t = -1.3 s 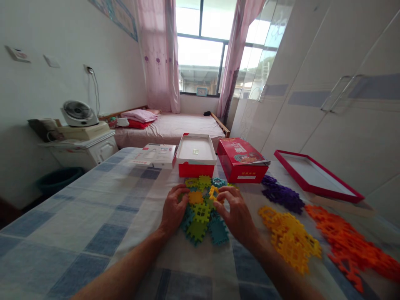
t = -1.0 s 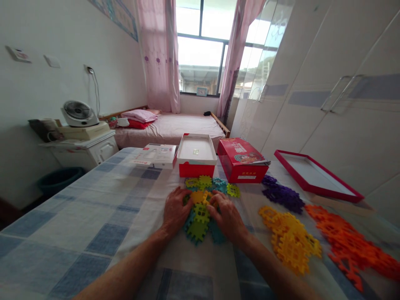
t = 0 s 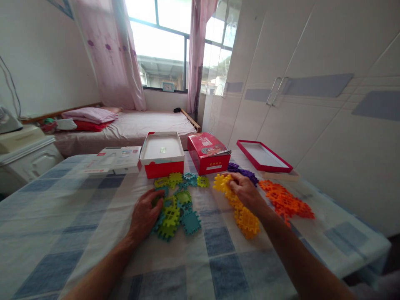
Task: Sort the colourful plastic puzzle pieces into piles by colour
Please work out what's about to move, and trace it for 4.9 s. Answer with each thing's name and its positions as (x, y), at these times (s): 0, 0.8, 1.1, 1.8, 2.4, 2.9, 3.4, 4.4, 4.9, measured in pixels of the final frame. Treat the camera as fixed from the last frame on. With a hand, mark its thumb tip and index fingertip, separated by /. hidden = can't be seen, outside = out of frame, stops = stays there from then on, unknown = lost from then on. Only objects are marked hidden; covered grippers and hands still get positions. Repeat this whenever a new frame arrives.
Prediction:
small bunch of teal puzzle pieces: (190, 179) (190, 179) (185, 183) (186, 194) (186, 192) (186, 190) (184, 193) (236, 191) (334, 220)
left hand: (162, 198)/(164, 193) (152, 191)/(151, 184) (157, 194)/(159, 188) (160, 194)/(164, 191) stops
right hand: (228, 182)/(220, 177) (192, 182)/(191, 174) (182, 189)/(187, 180) (191, 198)/(183, 188) (189, 199)/(183, 193) (194, 190)/(188, 186) (185, 202)/(185, 189) (235, 198)/(231, 187) (331, 221)/(338, 214)

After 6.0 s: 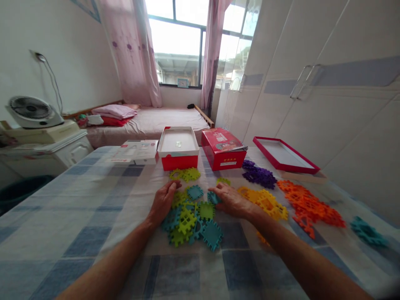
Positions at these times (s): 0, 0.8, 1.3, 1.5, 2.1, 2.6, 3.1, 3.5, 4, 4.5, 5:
pair of teal square puzzle pieces: (212, 197) (196, 192) (277, 183) (340, 193) (338, 206) stops
bunch of lime green puzzle pieces: (184, 226) (184, 226) (184, 226) (184, 226) (184, 226) (184, 226) (183, 229) (182, 235) (183, 237) (179, 234) (209, 226)
right hand: (218, 206)/(208, 194) (193, 200)/(197, 186) (286, 186)/(283, 182) (351, 195)/(348, 190) (279, 193)/(272, 183) (207, 211)/(205, 205) (190, 220)/(186, 209) (186, 231)/(189, 219) (188, 240)/(186, 236) (185, 242)/(185, 226) (211, 231)/(209, 224)

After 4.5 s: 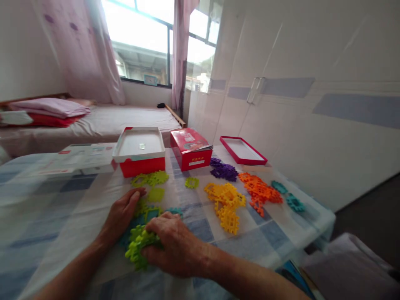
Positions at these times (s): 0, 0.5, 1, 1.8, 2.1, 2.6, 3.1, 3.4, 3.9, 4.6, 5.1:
bunch of lime green puzzle pieces: (141, 245) (174, 231) (167, 217) (158, 206) stops
bunch of teal puzzle pieces: hidden (161, 245) (161, 245) (163, 236) (165, 235) (164, 236) (158, 241) (159, 239) (205, 206) (294, 199) (289, 196)
right hand: (147, 252)/(148, 235) (177, 234)/(175, 227) (176, 210)/(170, 205) (175, 234)/(175, 216) (164, 253)/(170, 211) (167, 249)/(169, 216) (162, 259)/(162, 223) (164, 251)/(162, 224) (201, 218)/(206, 196) (292, 190)/(300, 189) (206, 259)/(198, 237)

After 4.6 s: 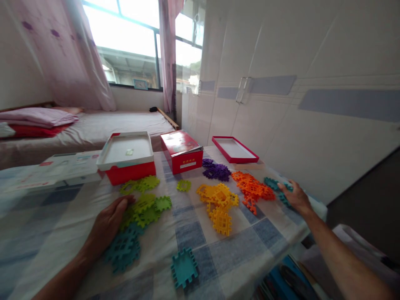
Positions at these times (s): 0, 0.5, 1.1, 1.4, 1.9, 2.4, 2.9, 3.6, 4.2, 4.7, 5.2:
bunch of teal puzzle pieces: (285, 193) (275, 191) (275, 191) (275, 191) (275, 191) (275, 191) (275, 191) (275, 191) (275, 191) hidden hidden
teal square puzzle piece: (184, 268) (184, 268) (167, 248) (164, 242) (167, 227) (167, 227) (175, 226) (149, 248) (172, 229) (287, 190) hidden
stack of teal puzzle pieces: (124, 247) (124, 247) (143, 251) (148, 251) (148, 249) (146, 251) (146, 251) (141, 257) (168, 235) (284, 193) hidden
left hand: (131, 199)/(137, 198) (128, 196)/(137, 194) (142, 243)/(147, 231) (142, 236)/(153, 222) (144, 229)/(154, 220) (156, 216)/(157, 205) (150, 215)/(155, 206) (144, 208)/(150, 204) (142, 207)/(148, 206) (147, 210)/(152, 209) (130, 188)/(132, 182)
right hand: (283, 184)/(291, 182) (198, 261)/(190, 239) (173, 237)/(174, 239) (170, 232)/(168, 232) (170, 222)/(170, 223) (170, 223)/(169, 221) (178, 225)/(175, 221) (146, 258)/(143, 243) (178, 237)/(173, 214) (288, 188)/(291, 181) (266, 182)/(264, 172)

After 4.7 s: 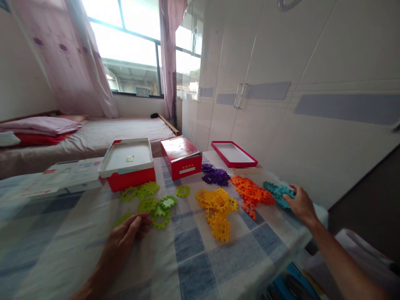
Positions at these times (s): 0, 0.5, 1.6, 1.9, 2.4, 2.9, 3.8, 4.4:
bunch of lime green puzzle pieces: (159, 209) (159, 209) (171, 208) (179, 212) (175, 207) stops
loose cluster of lime green puzzle pieces: (140, 192) (143, 189) (164, 198) (175, 196) hidden hidden hidden hidden
red box lid with white inside: (233, 153) (233, 153) (233, 153) (233, 153) (233, 153) (235, 150) (186, 141) (185, 144)
left hand: (144, 217)/(149, 216) (128, 195)/(130, 188) (160, 201)/(161, 194) (172, 197)/(169, 190) (155, 187)/(159, 186) stops
right hand: (285, 192)/(288, 185) (262, 186)/(260, 176) (169, 192)/(172, 190) (185, 182)/(185, 175) (226, 161)/(228, 154) (229, 160)/(229, 161) (181, 158)/(181, 158) (212, 175)/(220, 162)

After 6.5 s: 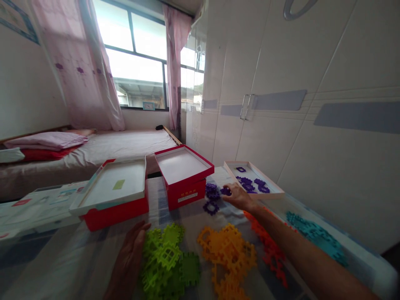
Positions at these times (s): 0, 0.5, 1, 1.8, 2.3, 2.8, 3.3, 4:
small bunch of purple puzzle pieces: (213, 192) (208, 188) (210, 181) hidden hidden hidden hidden hidden
right hand: (222, 197)/(222, 188) (207, 197)/(203, 186) (216, 186)/(211, 180) (208, 209)/(207, 199) (234, 180)/(241, 174) (241, 190)/(244, 191) (241, 188)/(241, 181) (211, 170)/(206, 165)

